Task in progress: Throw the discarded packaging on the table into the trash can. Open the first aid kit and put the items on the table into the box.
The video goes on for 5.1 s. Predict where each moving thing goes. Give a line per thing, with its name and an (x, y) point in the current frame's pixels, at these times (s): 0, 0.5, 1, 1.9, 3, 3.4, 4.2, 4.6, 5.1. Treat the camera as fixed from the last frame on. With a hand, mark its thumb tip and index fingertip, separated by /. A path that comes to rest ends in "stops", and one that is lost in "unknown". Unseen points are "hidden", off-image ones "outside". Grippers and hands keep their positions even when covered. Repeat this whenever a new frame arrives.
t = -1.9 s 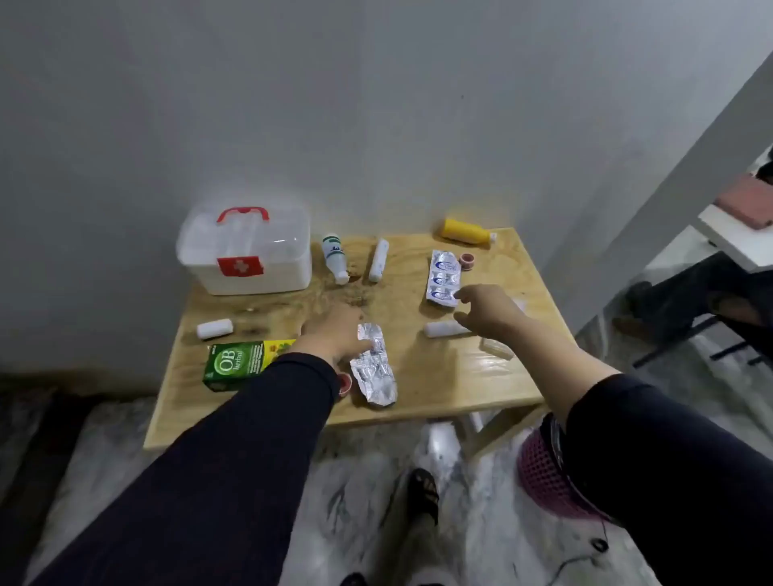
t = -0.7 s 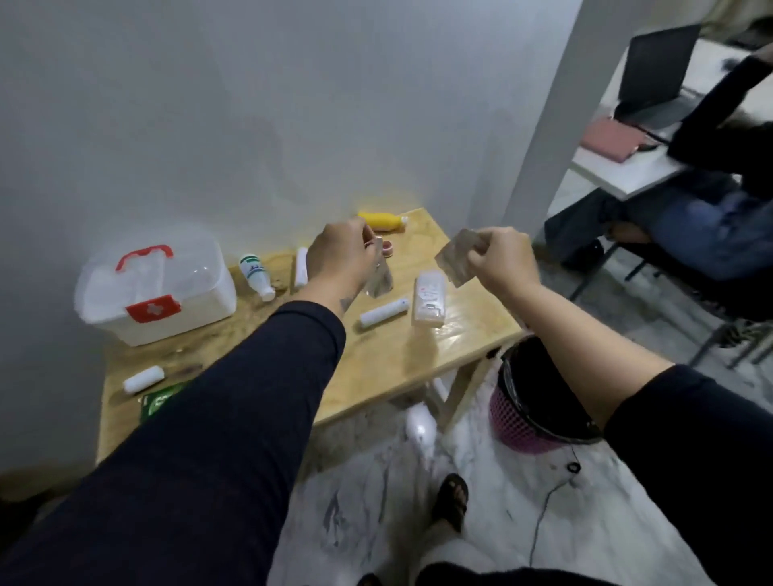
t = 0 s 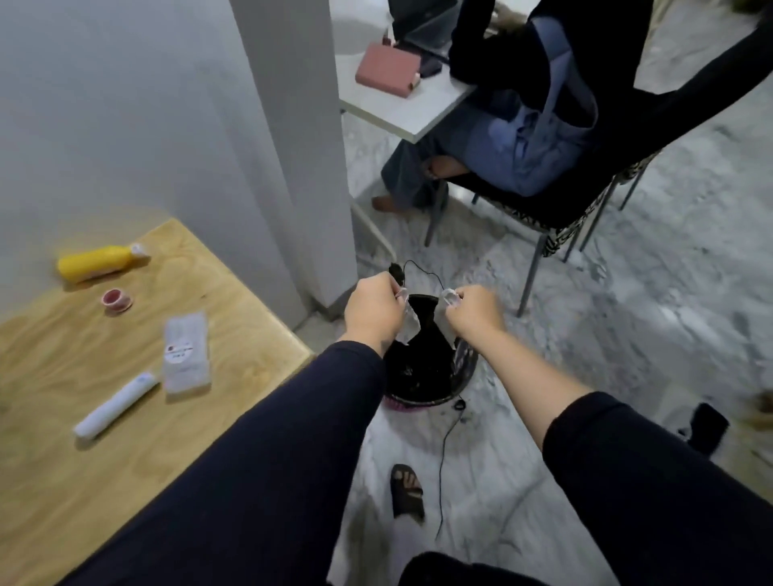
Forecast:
crumpled silver blister pack: (406, 319) (408, 358) (408, 358) hidden hidden hidden hidden hidden hidden
silver blister pack with blue print: (446, 317) (414, 370) (414, 370) hidden hidden hidden hidden hidden hidden
left hand: (401, 288)/(398, 298) (402, 312)/(396, 299) (286, 332)/(279, 300) outside outside outside outside outside outside
right hand: (459, 306)/(455, 319) (447, 317)/(447, 301) (323, 337)/(323, 292) outside outside outside outside outside outside

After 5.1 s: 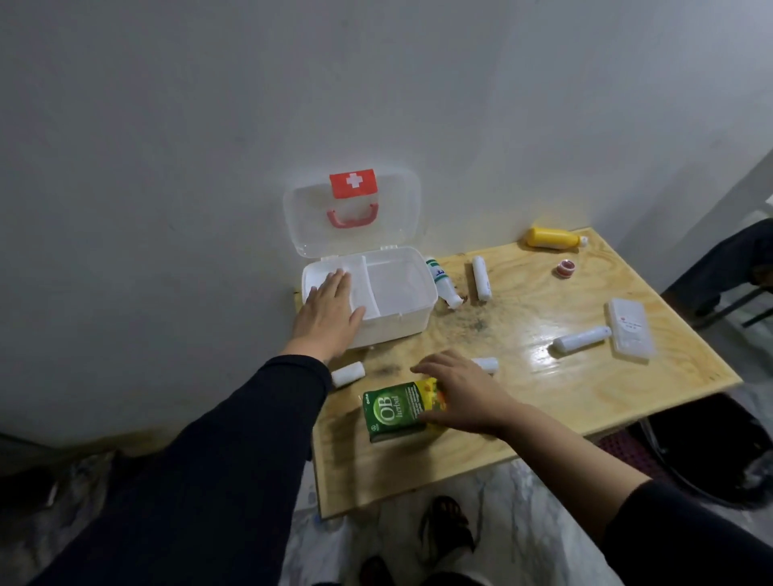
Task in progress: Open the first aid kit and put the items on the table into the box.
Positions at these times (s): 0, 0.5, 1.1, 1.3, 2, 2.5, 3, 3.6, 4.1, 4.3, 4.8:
green and yellow OB Herbal box: (407, 408) (434, 326) (388, 274) (380, 282) (386, 299) stops
flat translucent plastic container: (630, 329) (630, 329) (630, 329) (630, 329) (630, 329) (630, 329) (637, 322) (617, 264) (445, 258) (406, 267) (382, 282)
left hand: (358, 302)/(343, 267) (361, 312)/(343, 285) (362, 309)/(343, 281) (360, 312)/(341, 285) (371, 299)/(354, 278) (508, 304)/(501, 300) (579, 314)/(568, 300) (547, 284)/(534, 262) (387, 297)/(368, 274) (367, 299)/(331, 272) (371, 308)/(340, 283)
right hand: (415, 414)/(410, 365) (455, 347)/(450, 295) (398, 275)/(401, 247) (378, 282)/(383, 263) (407, 271)/(399, 252) (579, 319)/(577, 303) (624, 335)/(651, 339) (635, 295)/(633, 270) (467, 272)/(460, 237) (426, 276)/(421, 254) (405, 288)/(382, 269)

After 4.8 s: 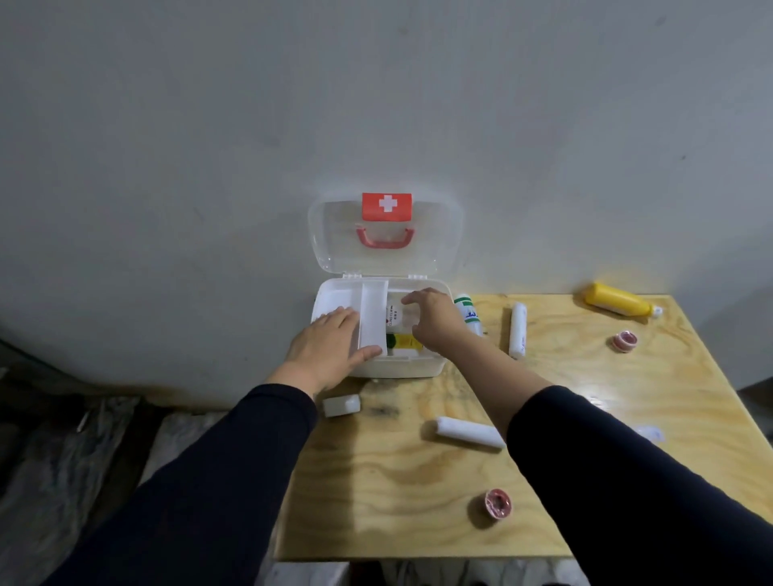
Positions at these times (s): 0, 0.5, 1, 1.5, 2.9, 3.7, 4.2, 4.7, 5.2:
white bottle with green label: (467, 315) (469, 322) (478, 306) (447, 283) hidden (412, 336) stops
yellow bottle with white cap: (621, 301) (621, 301) (621, 301) (621, 301) (621, 301) (621, 300) (634, 288) (539, 255) (439, 291)
left hand: (379, 344)/(357, 306) (378, 343)/(356, 307) (378, 343)/(357, 305) (378, 344)/(352, 322) (476, 284)/(473, 277) (595, 316)/(577, 310) (599, 306)/(581, 298) (503, 275)/(491, 261) (391, 320)/(378, 303)
right hand: (425, 326)/(406, 299) (477, 337)/(492, 327) (493, 304)/(500, 286) (459, 261)/(470, 237) (552, 315)/(554, 300) (659, 310)/(650, 299) (651, 281)/(642, 266) (557, 224)/(552, 205) (440, 261)/(437, 242)

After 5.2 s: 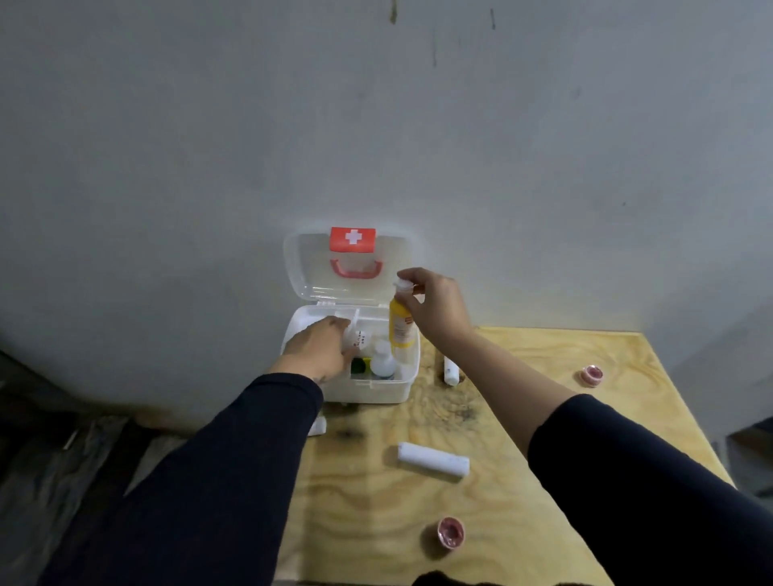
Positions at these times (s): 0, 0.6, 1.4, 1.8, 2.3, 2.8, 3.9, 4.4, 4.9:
yellow bottle with white cap: (402, 319) (387, 323) (399, 337) (398, 357) stops
long white bandage roll: (451, 371) (451, 371) (451, 371) (450, 365) (450, 358) (454, 362) (565, 451) (544, 393) (400, 318)
long white bandage roll: (592, 468) (592, 468) (592, 468) (592, 468) (592, 468) (592, 468) (576, 478) (551, 418) (399, 340)
left hand: (357, 345)/(348, 329) (361, 359)/(344, 344) (360, 359)/(347, 339) (364, 359)/(347, 345) (359, 356)/(350, 323) (359, 357)/(348, 324) (519, 455)/(512, 428) (482, 423)/(477, 393) (336, 379)/(336, 346)
right hand: (402, 291)/(401, 274) (383, 306)/(374, 292) (399, 314)/(393, 300) (406, 350)/(397, 334) (447, 344)/(451, 335) (464, 385)/(465, 364) (607, 479)/(590, 449) (582, 424)/(567, 392) (418, 334)/(421, 314)

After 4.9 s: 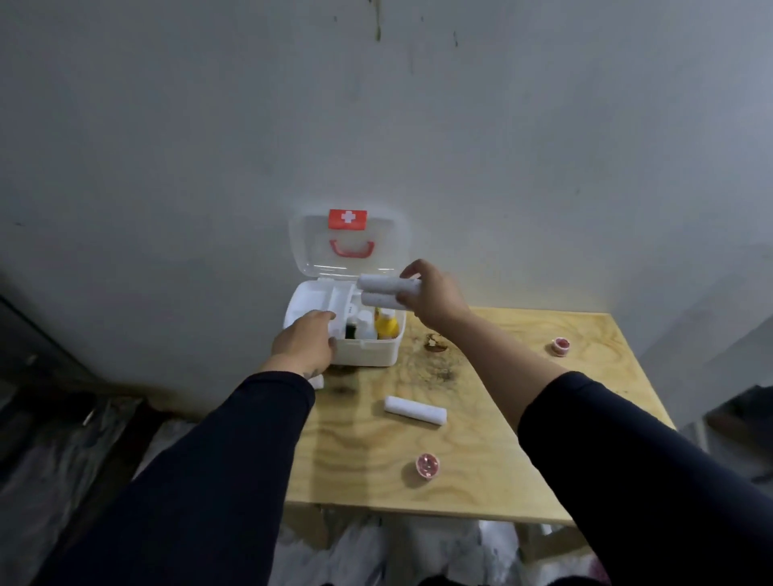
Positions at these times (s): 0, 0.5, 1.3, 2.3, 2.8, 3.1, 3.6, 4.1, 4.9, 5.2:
long white bandage roll: (388, 284) (351, 295) (350, 302) (350, 304) (356, 306) (358, 318) (358, 330) stops
long white bandage roll: (385, 300) (340, 310) (343, 319) (350, 326) (356, 327) (366, 329) (382, 331) stops
long white bandage roll: (415, 411) (415, 411) (415, 411) (415, 411) (415, 411) (415, 411) (415, 411) (351, 397) hidden hidden
short white bandage roll: (316, 382) (316, 382) (316, 382) (316, 382) (316, 382) (316, 382) (316, 382) (316, 382) (330, 362) (319, 309)
left hand: (332, 332)/(333, 308) (326, 337)/(325, 319) (324, 337)/(321, 329) (321, 334)/(320, 326) (319, 336)/(318, 329) (311, 333)/(318, 333) (320, 335)/(312, 305) (320, 334)/(312, 305) (316, 334)/(304, 294) (310, 329)/(293, 294)
right hand: (401, 293)/(404, 278) (367, 294)/(365, 291) (366, 297)/(360, 292) (364, 304)/(344, 284) (354, 301)/(360, 292) (349, 319)/(355, 304) (377, 387)/(387, 364) (338, 397)/(341, 385) (325, 365)/(327, 347) (317, 313)/(319, 297)

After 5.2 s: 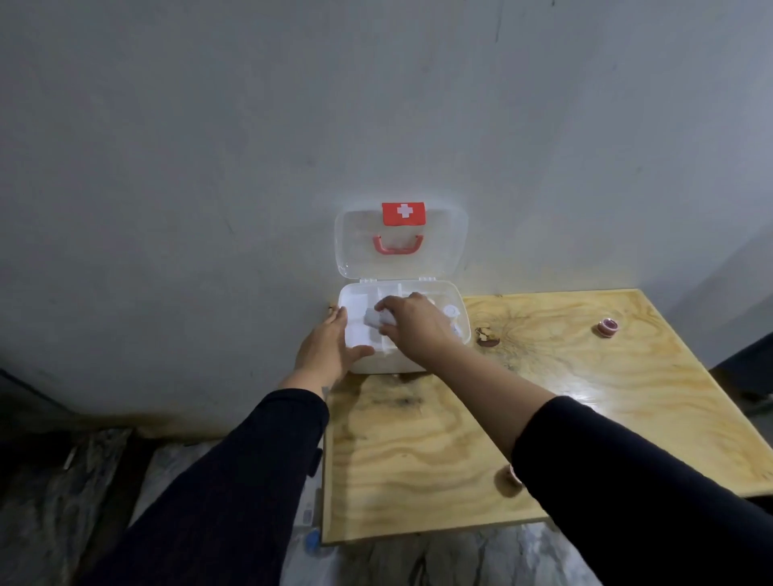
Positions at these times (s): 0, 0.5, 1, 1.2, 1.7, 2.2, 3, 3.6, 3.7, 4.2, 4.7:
short white bandage roll: (378, 318) (366, 338) stops
red and white tape roll: (515, 476) (515, 476) (515, 476) (515, 476) (524, 468) (602, 385) (599, 311) (471, 263) (437, 269) (369, 288) (353, 296)
red and white tape roll: (608, 326) (608, 326) (608, 326) (608, 326) (608, 326) (608, 326) (597, 319) (467, 275) (432, 279) (368, 298) (351, 308)
left hand: (374, 341)/(341, 303) (370, 343)/(343, 309) (401, 321)/(378, 287) (461, 324)/(450, 298) (526, 391)/(517, 375) (552, 368)/(542, 353) (570, 318)/(554, 308) (419, 284)/(413, 268) (387, 303)/(376, 278) (359, 320)/(341, 303) (368, 325)/(349, 306)
right hand: (382, 323)/(377, 304) (377, 277)/(387, 266) (431, 297)/(434, 282) (483, 330)/(486, 313) (516, 479)/(511, 451) (605, 386)/(596, 371) (599, 314)/(588, 307) (469, 276)/(456, 258) (435, 281)/(421, 265) (367, 291)/(358, 283) (353, 308)/(341, 294)

